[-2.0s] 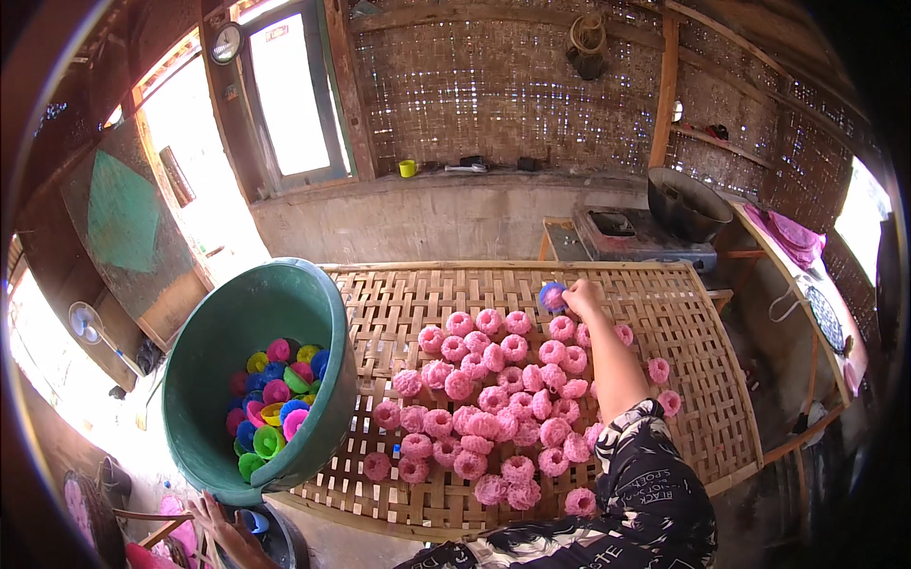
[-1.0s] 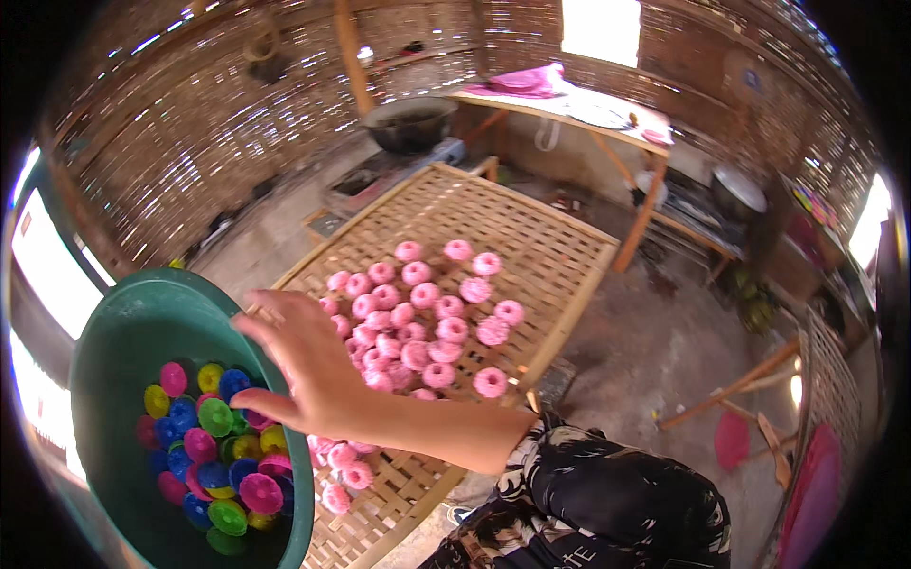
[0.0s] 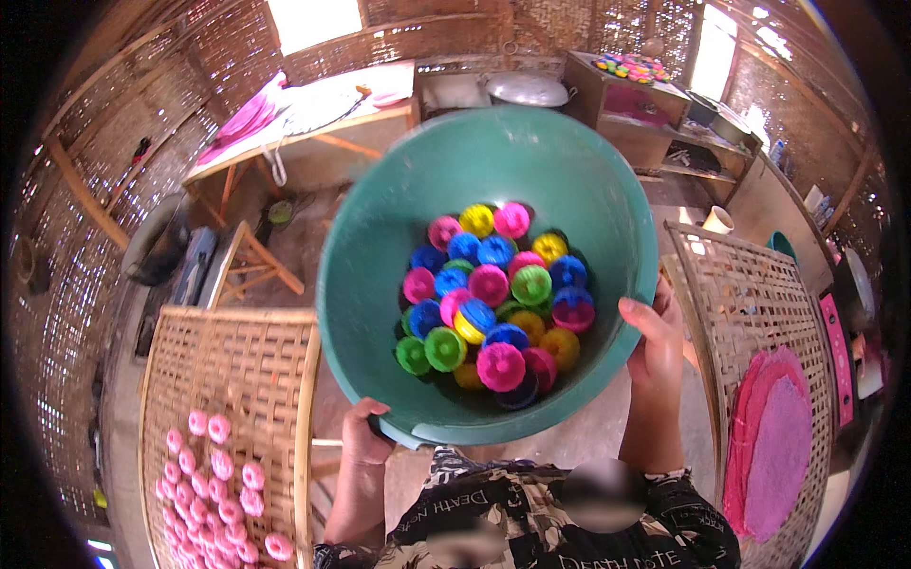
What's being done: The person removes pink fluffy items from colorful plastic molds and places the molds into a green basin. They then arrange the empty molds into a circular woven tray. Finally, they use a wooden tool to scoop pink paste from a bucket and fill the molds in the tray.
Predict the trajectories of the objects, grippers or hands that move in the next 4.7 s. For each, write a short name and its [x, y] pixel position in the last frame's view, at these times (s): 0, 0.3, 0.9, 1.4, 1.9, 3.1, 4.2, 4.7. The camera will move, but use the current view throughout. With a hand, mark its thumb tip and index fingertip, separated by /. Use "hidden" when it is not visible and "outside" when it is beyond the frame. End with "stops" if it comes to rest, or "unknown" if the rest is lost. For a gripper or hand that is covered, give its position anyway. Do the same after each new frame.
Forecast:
green plastic basin: [488, 273] [517, 249] [567, 196] [609, 159] [680, 133] [733, 110] [710, 66] [698, 64]
pile of empty colorful molds: [492, 302] [520, 274] [553, 203] [601, 166] [674, 142] [729, 127] [694, 78] [687, 80]
left hand: [377, 405]/[388, 384] [447, 332]/[455, 333] [513, 234]/[514, 236] [553, 191]/[556, 196] [645, 159]/[654, 153] [718, 160]/[726, 165] [706, 108]/[709, 105] [703, 108]/[705, 104]
right hand: [623, 302]/[630, 271] [597, 252]/[605, 239] [630, 199]/[636, 197] [649, 155]/[655, 156] [710, 138]/[716, 143] [757, 115]/[760, 118] [706, 58]/[709, 61] [693, 49]/[696, 52]

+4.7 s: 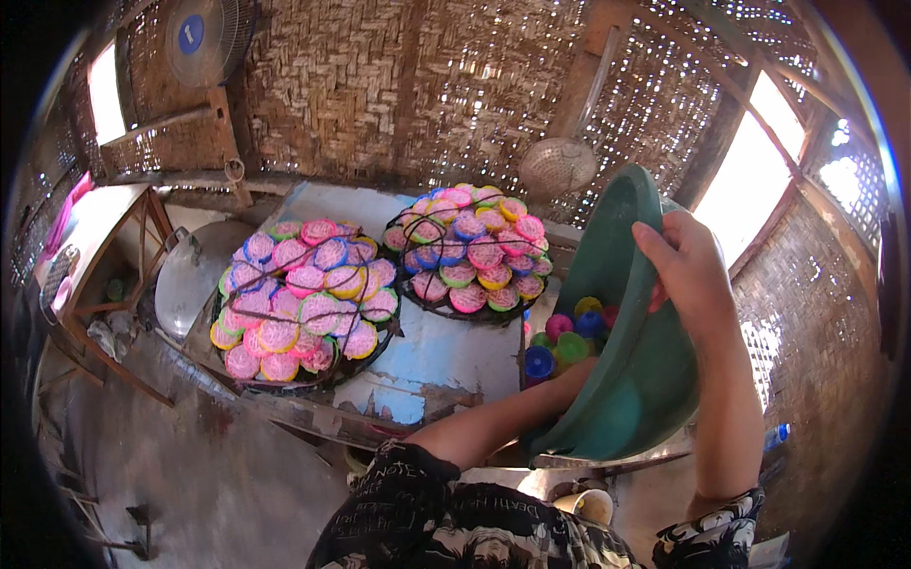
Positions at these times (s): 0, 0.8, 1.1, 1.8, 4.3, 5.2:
green plastic basin: [623, 320] [599, 314] [618, 298] [660, 272] [113, 539] hidden
left hand: [600, 411]/[619, 392] [594, 402]/[603, 383] [600, 378]/[605, 359] [588, 329]/[583, 328] outside unknown
right hand: [640, 227]/[648, 246] [626, 202]/[639, 219] [653, 186]/[671, 197] [699, 168]/[722, 177] [156, 522]/[153, 510] [86, 459]/[90, 456]

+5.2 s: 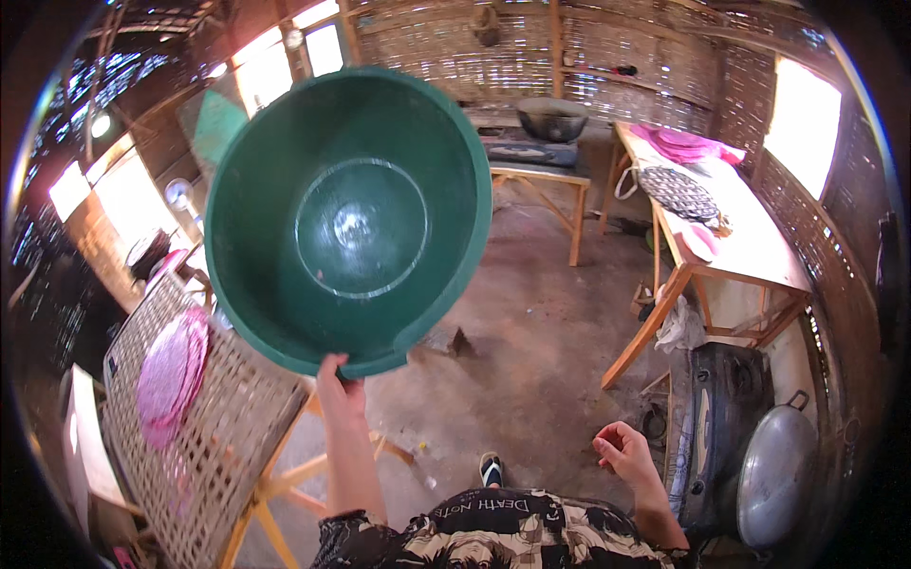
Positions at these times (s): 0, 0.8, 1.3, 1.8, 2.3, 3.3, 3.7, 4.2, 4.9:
green plastic basin: [349, 220] [486, 298] [494, 190] [494, 179] [510, 235] hidden hidden hidden hidden
round woven tray with strap: [678, 193] [678, 193] [678, 193] [678, 193] [685, 198] [745, 140] [740, 457] outside hidden
left hand: [342, 358]/[336, 349] [476, 337]/[477, 339] [486, 229]/[486, 232] [484, 212]/[484, 213] [531, 222]/[530, 225] [601, 262]/[600, 266] [617, 335]/[618, 337] [638, 452]/[639, 454] outside
right hand: [597, 442]/[600, 442] [596, 327]/[601, 332] [589, 263]/[593, 267] [612, 214]/[615, 220] [687, 225]/[689, 228] [676, 217]/[715, 230] [428, 510]/[440, 531] outside unknown

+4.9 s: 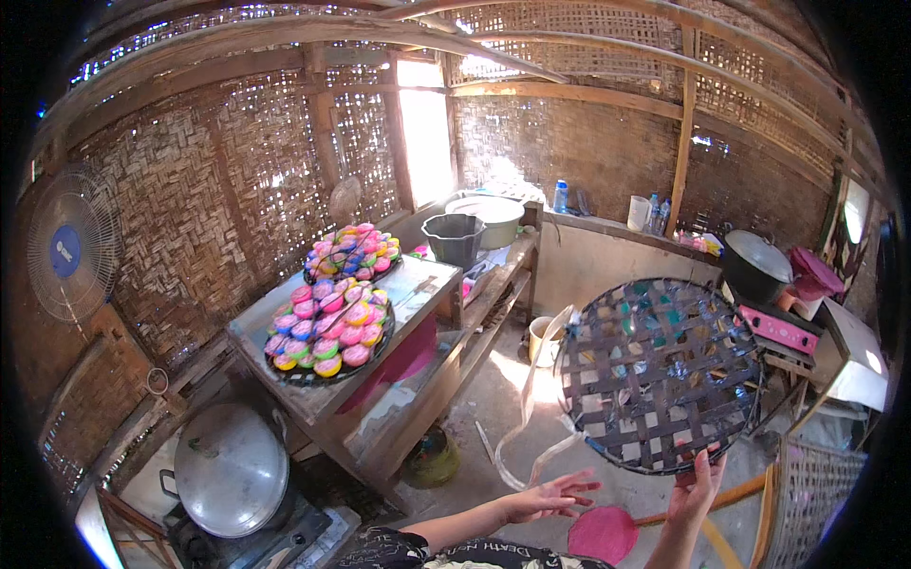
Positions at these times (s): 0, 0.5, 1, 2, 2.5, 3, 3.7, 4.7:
round woven tray with strap: [660, 376] [609, 280] [550, 209] [433, 167] [440, 194] [443, 199] [460, 207] [459, 223]
left hand: [571, 500]/[590, 472] [550, 342]/[549, 333] [505, 246]/[495, 237] [422, 190]/[405, 189] [433, 220]/[419, 218] [448, 216]/[432, 215] [453, 243]/[443, 242] [429, 272]/[419, 277]
right hand: [703, 454]/[714, 438] [648, 351]/[656, 347] [616, 290]/[614, 290] [526, 242]/[523, 245] [503, 230]/[501, 235] [491, 239]/[489, 246] [503, 243]/[501, 248] [494, 237]/[492, 239]

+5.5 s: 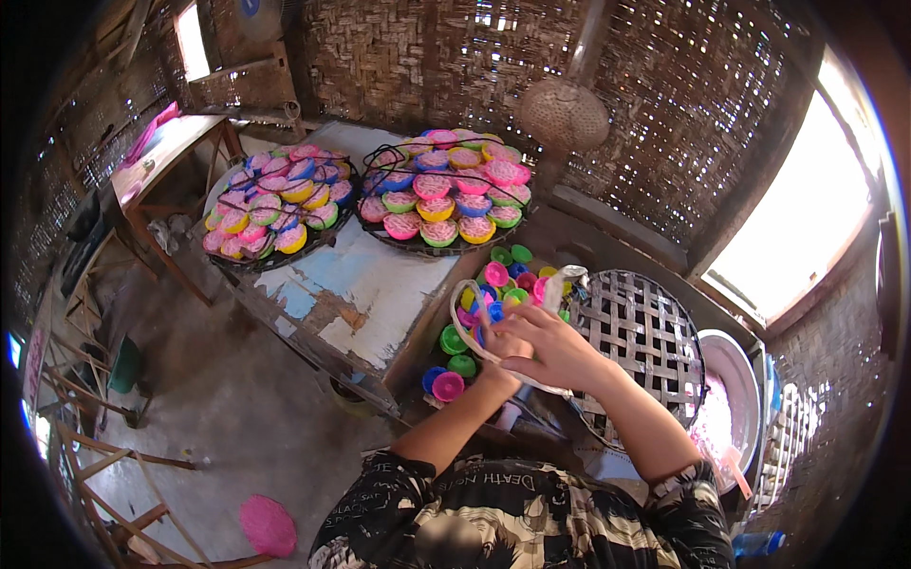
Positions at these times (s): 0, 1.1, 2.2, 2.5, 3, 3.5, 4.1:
blue plastic mold: hidden hidden hidden hidden [627, 372] [638, 388] [627, 408]
yellow plastic mold: hidden hidden hidden hidden [624, 356] [634, 373] [659, 400]
blue plastic mold: hidden hidden hidden [492, 335] [548, 331] [568, 356] [565, 367]
left hand: [533, 352]/[531, 317] [486, 346]/[473, 321] [490, 358]/[470, 337] [488, 338]/[469, 320] [563, 324]/[550, 319] [592, 347]/[580, 340] [592, 355]/[579, 350]
right hand: [507, 375]/[502, 343] [474, 323]/[477, 286] [463, 323]/[464, 294] [481, 311]/[482, 278] [624, 346]/[636, 329] [628, 394]/[647, 360] [675, 395]/[674, 385]

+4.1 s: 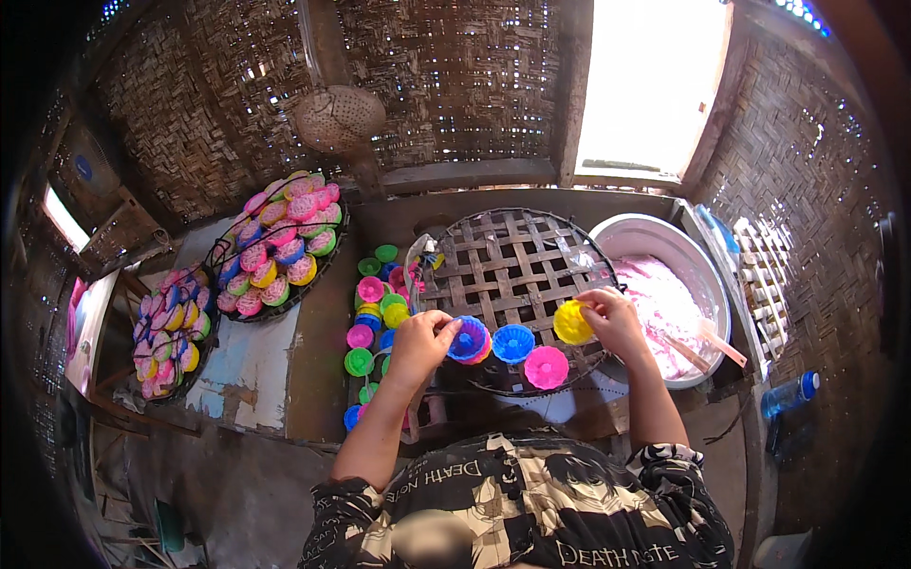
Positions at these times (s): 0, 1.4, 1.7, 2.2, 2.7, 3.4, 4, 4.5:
yellow plastic mold: [574, 321] [576, 338] [581, 334] [587, 337] [583, 346] stops
pink plastic mold: [471, 344] [442, 307] stops
blue plastic mold: [465, 337] [437, 298] [435, 281] [443, 276] [441, 276] [452, 279] stops
stack of molds with green top: hidden hidden hidden hidden hidden hidden [366, 309] [373, 334]
left hand: [460, 323]/[449, 322] [431, 288]/[417, 290] [430, 271]/[416, 275] [433, 266]/[421, 268] [433, 264]/[423, 263] [364, 348]/[359, 341] [379, 321]/[352, 293] [383, 351]/[364, 308]
right hand: [583, 311]/[577, 300] [557, 361]/[556, 322] [586, 318]/[591, 299] [601, 321]/[591, 315] [599, 331]/[591, 320] [637, 328]/[635, 316] [641, 335]/[640, 322] [632, 336]/[634, 321]

